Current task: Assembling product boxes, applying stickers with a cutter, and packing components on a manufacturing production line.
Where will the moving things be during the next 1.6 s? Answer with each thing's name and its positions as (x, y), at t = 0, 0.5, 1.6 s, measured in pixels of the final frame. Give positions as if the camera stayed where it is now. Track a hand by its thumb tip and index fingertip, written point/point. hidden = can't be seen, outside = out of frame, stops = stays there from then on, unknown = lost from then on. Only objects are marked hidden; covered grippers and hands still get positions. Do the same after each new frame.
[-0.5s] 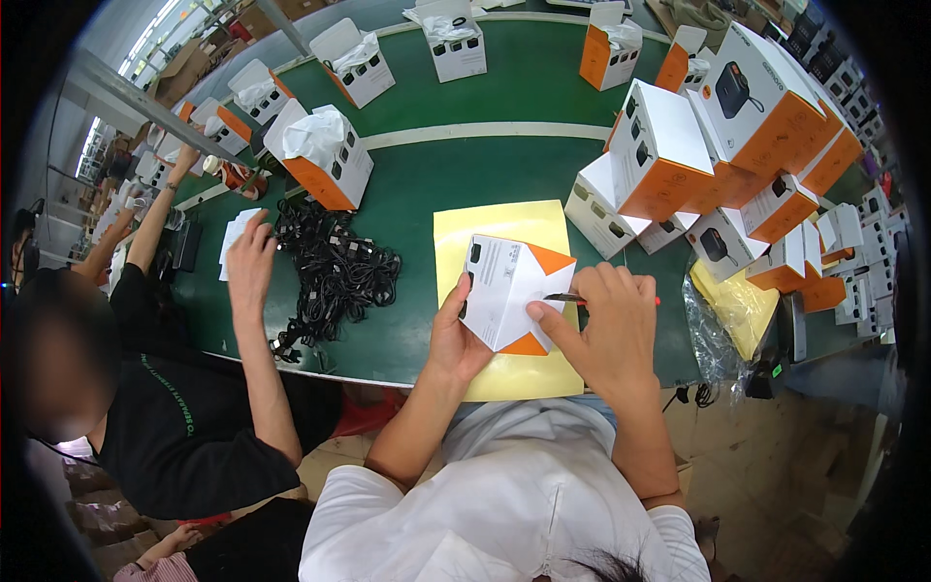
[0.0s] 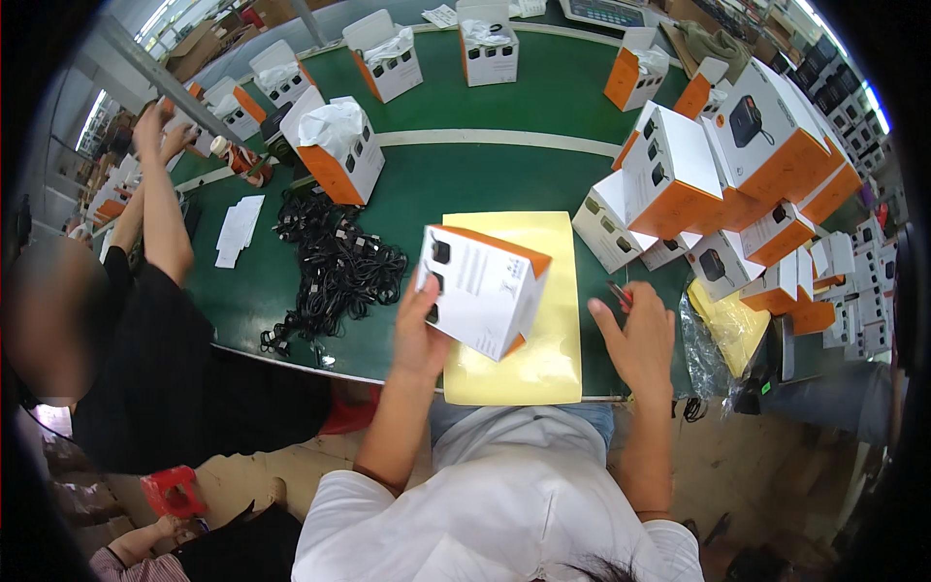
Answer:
white and orange product box: (483, 288) (497, 291) (461, 182)
red utility cutter: (627, 301) (652, 310) (652, 310)
left hand: (426, 275)/(448, 249) (448, 285)/(457, 253) (466, 188)/(429, 155)
right hand: (594, 309)/(626, 295) (522, 370)/(585, 274) (568, 450)/(571, 421)

